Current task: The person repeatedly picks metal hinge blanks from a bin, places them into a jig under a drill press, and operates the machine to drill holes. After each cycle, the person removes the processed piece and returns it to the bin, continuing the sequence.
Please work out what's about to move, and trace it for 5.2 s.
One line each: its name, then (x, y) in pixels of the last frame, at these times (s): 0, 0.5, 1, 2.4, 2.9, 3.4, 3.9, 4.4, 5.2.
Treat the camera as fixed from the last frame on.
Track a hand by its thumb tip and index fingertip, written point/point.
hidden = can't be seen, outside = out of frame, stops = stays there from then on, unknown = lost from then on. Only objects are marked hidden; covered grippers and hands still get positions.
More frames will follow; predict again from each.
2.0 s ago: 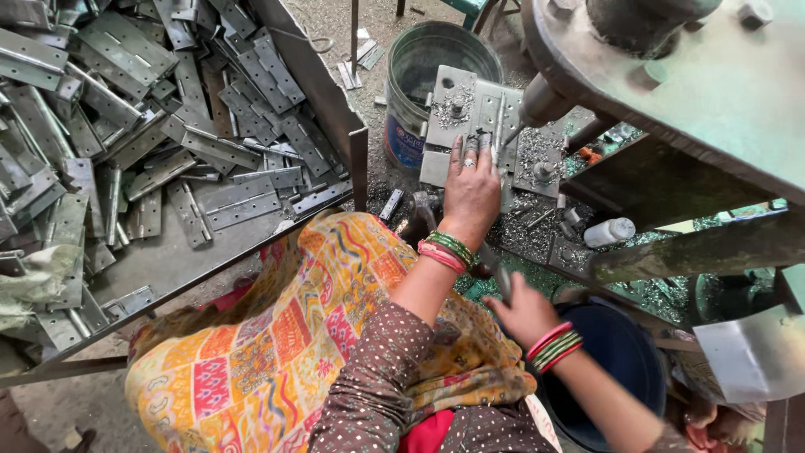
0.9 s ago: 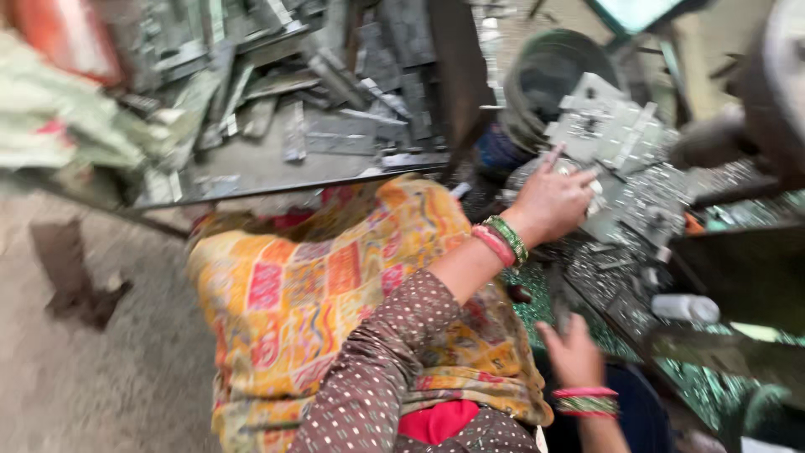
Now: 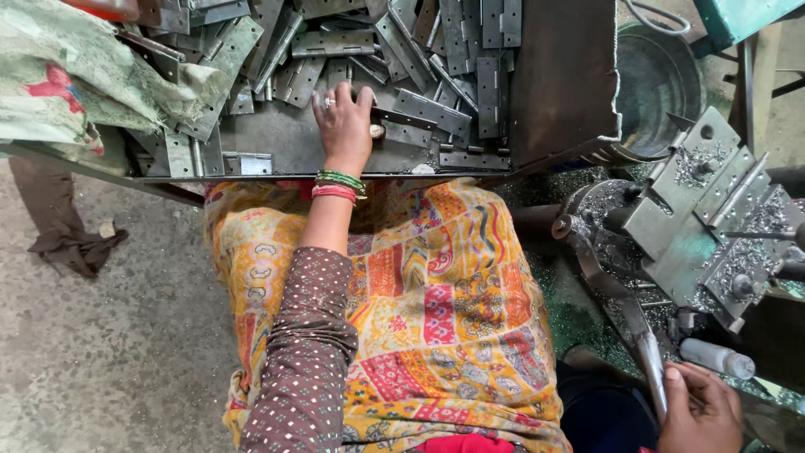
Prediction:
drill press feed lever: (646, 352) (665, 357) (707, 380) (583, 338) (586, 342) (608, 340) (621, 336) (612, 343) (687, 389)
steel butt hinge: (392, 128) (446, 121) (749, 310) (728, 258) (735, 237) (751, 231) (766, 207) (766, 209) outside
left hand: (362, 109)/(363, 95) (426, 140)/(436, 128) (717, 348)/(719, 340) (668, 284)/(678, 257) (689, 261)/(694, 232) (696, 263)/(701, 235) (702, 239)/(697, 220) (699, 239)/(694, 222) (732, 281)/(741, 274)
right hand: (674, 372)/(673, 373) (677, 363)/(677, 359) (683, 376)/(690, 369) (551, 356)/(574, 354) (557, 353)/(577, 353) (570, 355)/(597, 361) (580, 351)/(609, 358) (582, 353)/(603, 351) (694, 383)/(710, 375)

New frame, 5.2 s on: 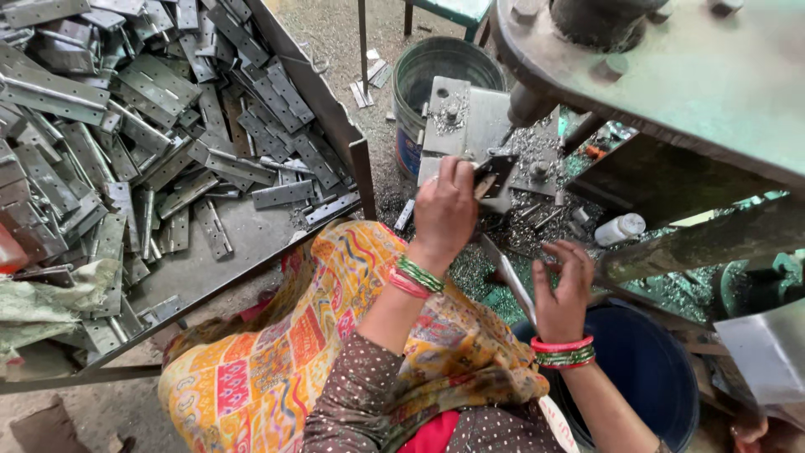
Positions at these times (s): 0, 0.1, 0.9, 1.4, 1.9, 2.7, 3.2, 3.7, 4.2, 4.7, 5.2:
drill press feed lever: (507, 271) (507, 271) (507, 271) (489, 280) (491, 283) (491, 276) (492, 280) (511, 251) (500, 255) (524, 262) (510, 257)
steel butt hinge: (493, 174) (475, 157) (494, 172) (488, 165) (487, 150) (494, 121) (495, 109) stops
left hand: (473, 182)/(473, 174) (473, 171)/(472, 166) (486, 204)/(479, 176) (480, 197)/(474, 175) (481, 178)/(476, 156) (487, 179)/(481, 162) (491, 155)/(480, 144) (440, 210)/(436, 191) (290, 195)/(284, 175) (284, 198)/(283, 190) (287, 205)/(275, 193)
right hand: (535, 264)/(546, 251) (535, 264)/(544, 251) (533, 261)/(538, 251) (480, 308)/(499, 293) (489, 298)/(508, 287) (482, 305)/(503, 295) (489, 301)/(507, 294) (528, 270)/(534, 250) (538, 262)/(535, 261) (566, 269)/(565, 271) (551, 262)/(549, 262)

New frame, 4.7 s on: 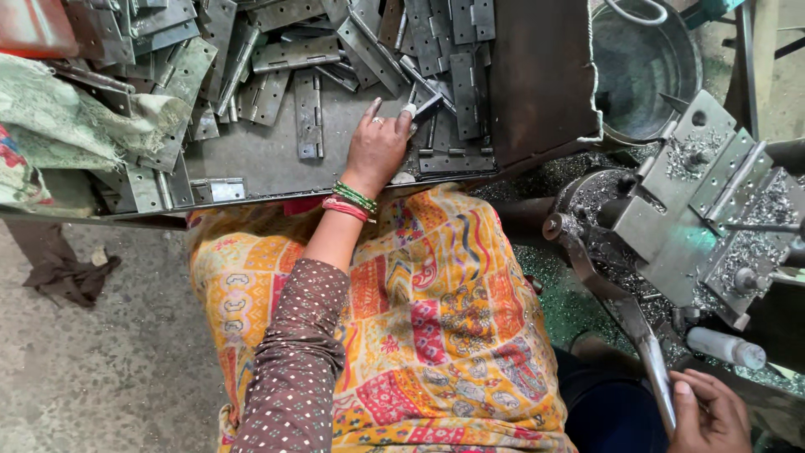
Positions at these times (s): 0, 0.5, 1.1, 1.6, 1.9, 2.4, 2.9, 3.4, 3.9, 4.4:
drill press feed lever: (650, 357) (651, 353) (648, 355) (655, 362) (657, 364) (665, 383) (676, 380) (676, 360) (682, 364) (675, 363)
steel butt hinge: (420, 111) (414, 122) (416, 125) (406, 119) (398, 110) (385, 187) (385, 180) (692, 263) (735, 259) (713, 273)
left hand: (400, 127)/(404, 116) (405, 141)/(398, 119) (400, 148)/(402, 121) (381, 144)/(386, 119) (364, 160)/(360, 133) (373, 209)/(364, 187) (384, 213)/(365, 189) (591, 295)/(612, 272) (656, 261)/(676, 237) (631, 288)/(652, 271)
right hand: (683, 383)/(677, 381) (683, 376)/(675, 371) (680, 377)/(673, 372) (686, 377)/(681, 372) (690, 375)/(682, 371) (690, 384)/(678, 382) (693, 387)/(687, 379) (680, 381)/(675, 371) (680, 382)/(674, 373) (664, 375)/(662, 363)

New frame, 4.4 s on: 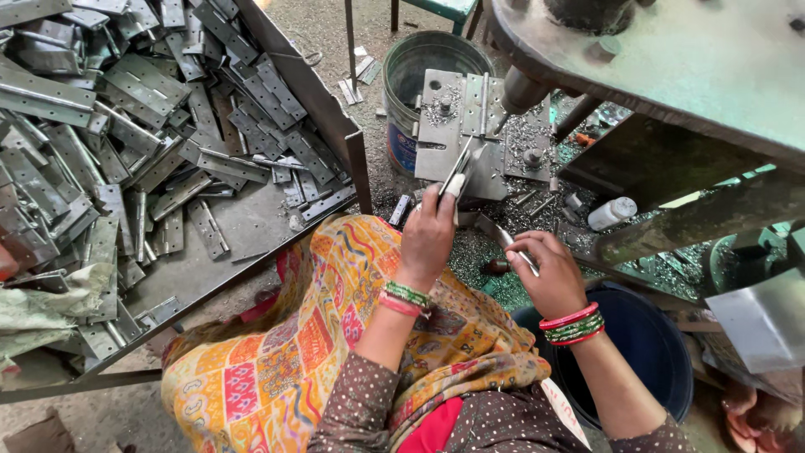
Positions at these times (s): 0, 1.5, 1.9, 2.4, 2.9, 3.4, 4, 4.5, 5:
steel butt hinge: (458, 167) (530, 232) (540, 230) (522, 232) (500, 236) (445, 303) (396, 362) (391, 360) (462, 233)
left hand: (450, 209)/(450, 190) (480, 268)/(482, 243) (481, 270)/(474, 234) (472, 259)/(464, 224) (451, 255)/(455, 230) (409, 216)/(423, 213) (373, 215)/(382, 207) (358, 209)/(371, 204) (325, 218)/(339, 205)
right hand: (511, 254)/(512, 249) (520, 243)/(530, 213) (518, 243)/(533, 215) (500, 243)/(511, 216) (491, 241)/(496, 215) (459, 287)/(444, 266) (426, 308)/(415, 292) (417, 361)/(400, 360) (482, 244)/(482, 233)

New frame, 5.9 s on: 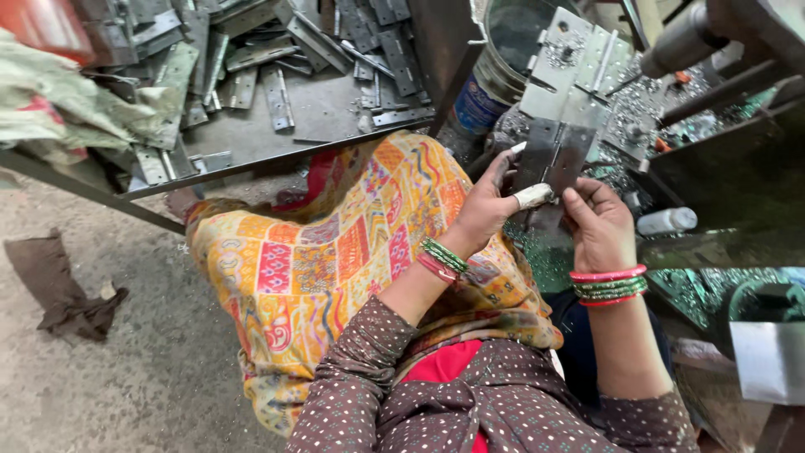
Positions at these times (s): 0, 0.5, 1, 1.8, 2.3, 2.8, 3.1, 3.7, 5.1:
drill press feed lever: hidden (587, 203) (575, 192) (580, 235) (575, 185) (582, 198) (575, 201) (566, 212) (539, 233)
steel butt hinge: (551, 170) (373, 117) (306, 82) (316, 78) stops
steel butt hinge: (321, 44) (321, 44) (321, 44) (320, 34) (363, 49) (564, 118) (571, 117) (585, 113) (585, 99)
left hand: (534, 191)/(530, 148) (384, 128)/(368, 108) (341, 113)/(316, 100) (301, 38)/(279, 21) (333, 93)/(319, 68) (548, 172)/(537, 144) (551, 184)/(547, 160) (570, 153)/(571, 126) (577, 127)/(571, 114)
right hand: (570, 191)/(574, 178) (590, 216)/(606, 199) (591, 202)/(588, 194) (602, 244)/(594, 252) (595, 201)/(589, 196) (584, 207)/(586, 197) (561, 227)/(583, 212) (548, 233)/(572, 225) (522, 247)/(545, 246)

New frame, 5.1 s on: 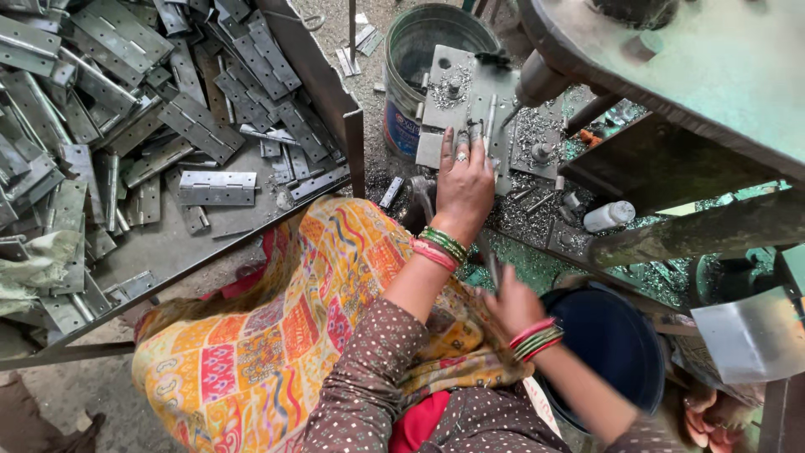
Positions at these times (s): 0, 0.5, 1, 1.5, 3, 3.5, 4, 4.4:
drill press feed lever: (492, 266) (501, 251) (498, 250) (487, 265) (510, 254) (485, 269) (487, 269) (503, 249)
steel butt hinge: (488, 131) (492, 116) (495, 100) (491, 97) (492, 158) (487, 149) (489, 131) (492, 127)
left hand: (487, 162)/(479, 149) (487, 157)/(481, 142) (488, 141)/(485, 123) (481, 135)/(477, 127) (483, 186)/(481, 160) (479, 185)/(474, 162) (485, 159)/(479, 143) (489, 168)/(481, 149)
right hand: (479, 284)/(503, 275) (484, 277)/(515, 266) (483, 281)/(512, 272) (478, 286)/(500, 273) (521, 245)/(534, 229) (474, 295)/(492, 267) (476, 288)/(498, 274) (488, 280)/(517, 264)

